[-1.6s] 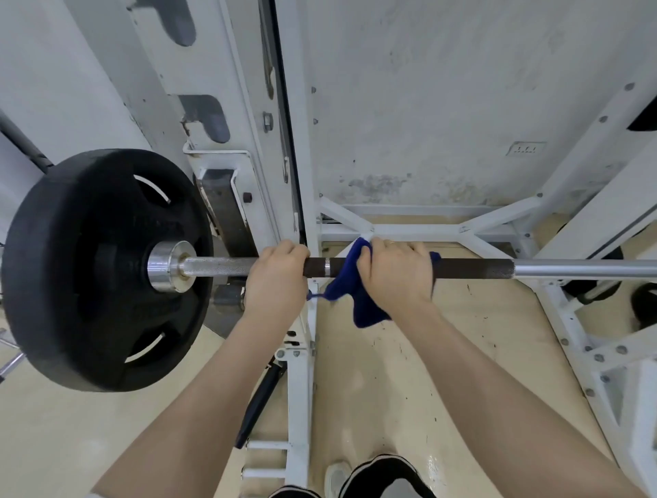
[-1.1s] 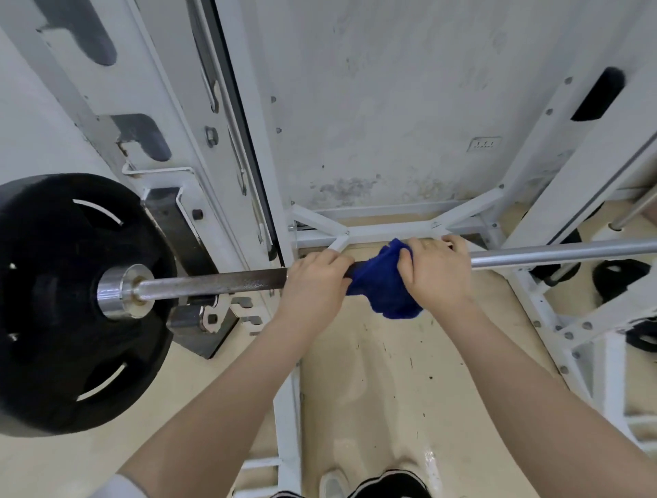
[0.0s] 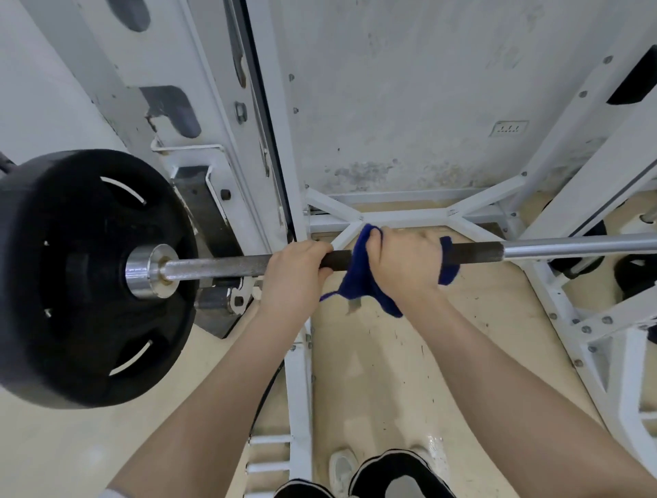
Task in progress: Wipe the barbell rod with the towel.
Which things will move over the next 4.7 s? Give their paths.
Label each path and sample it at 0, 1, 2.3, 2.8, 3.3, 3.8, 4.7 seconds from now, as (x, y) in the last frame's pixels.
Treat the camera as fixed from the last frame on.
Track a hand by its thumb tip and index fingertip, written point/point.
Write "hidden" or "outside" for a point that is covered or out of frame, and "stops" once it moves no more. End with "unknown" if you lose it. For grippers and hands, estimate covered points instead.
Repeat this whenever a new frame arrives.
blue towel: (363, 273) (366, 275) hidden hidden (430, 285) (373, 283) (379, 282)
left hand: (326, 262)/(330, 254) (332, 262)/(335, 241) (387, 253)/(399, 236) (391, 255)/(398, 236) (337, 267)/(345, 244) (321, 257)/(330, 240) (315, 271)/(324, 254)

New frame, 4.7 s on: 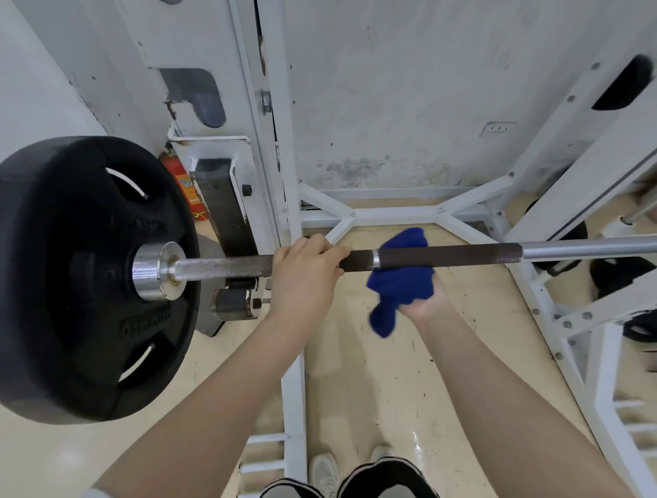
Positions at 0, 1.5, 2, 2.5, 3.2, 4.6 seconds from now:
blue towel: (398, 282) hidden hidden (364, 289) outside outside
left hand: (334, 271)/(343, 254) (431, 262)/(433, 248) (366, 259)/(373, 234) (334, 280)/(351, 239) outside outside

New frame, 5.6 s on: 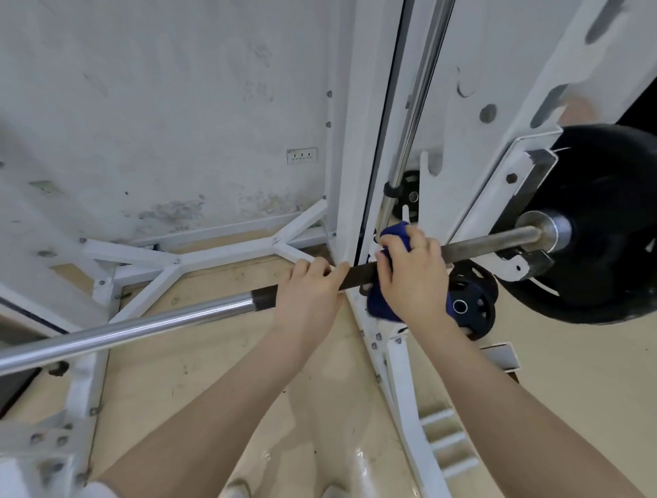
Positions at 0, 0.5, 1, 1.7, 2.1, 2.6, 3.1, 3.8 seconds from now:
blue towel: (384, 287) (384, 303) (375, 299) (253, 338) (258, 332) (330, 317) (423, 274) (395, 300)
left hand: (342, 285)/(344, 254) (341, 285)/(350, 261) (288, 278)/(301, 253) (238, 306)/(239, 300) (236, 306)/(239, 305) (264, 294)/(267, 264) (335, 277)/(344, 255) (334, 281)/(341, 261)
right hand: (386, 256)/(390, 245) (373, 257)/(374, 251) (365, 244)/(368, 249) (250, 285)/(258, 293) (258, 287)/(263, 293) (330, 266)/(337, 274) (429, 232)/(431, 235) (383, 243)/(386, 250)

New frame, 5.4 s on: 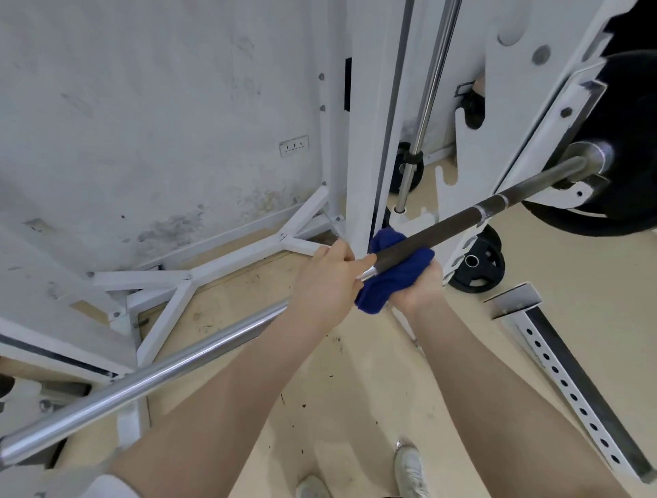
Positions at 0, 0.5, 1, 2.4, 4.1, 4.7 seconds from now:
blue towel: hidden hidden (405, 271) (510, 208) (359, 320) (407, 376)
left hand: (356, 273)/(376, 253) (355, 271)/(373, 252) (389, 255)/(390, 238) (468, 221)/(460, 216) (360, 254)/(362, 233) (411, 333)/(416, 314)

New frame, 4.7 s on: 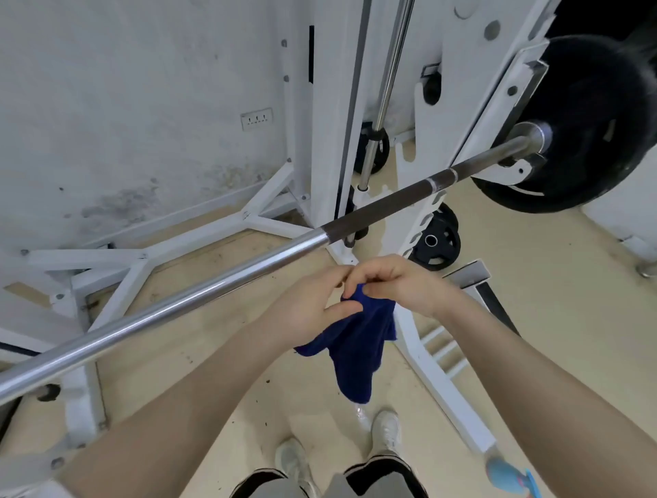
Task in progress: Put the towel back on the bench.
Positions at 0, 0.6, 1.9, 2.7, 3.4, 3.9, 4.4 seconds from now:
blue towel: (356, 339) (380, 309) outside outside outside outside outside
left hand: (360, 299)/(367, 281) (346, 319)/(331, 332) outside outside outside outside outside
right hand: (366, 293)/(343, 297) (420, 275)/(416, 282) outside outside outside outside outside

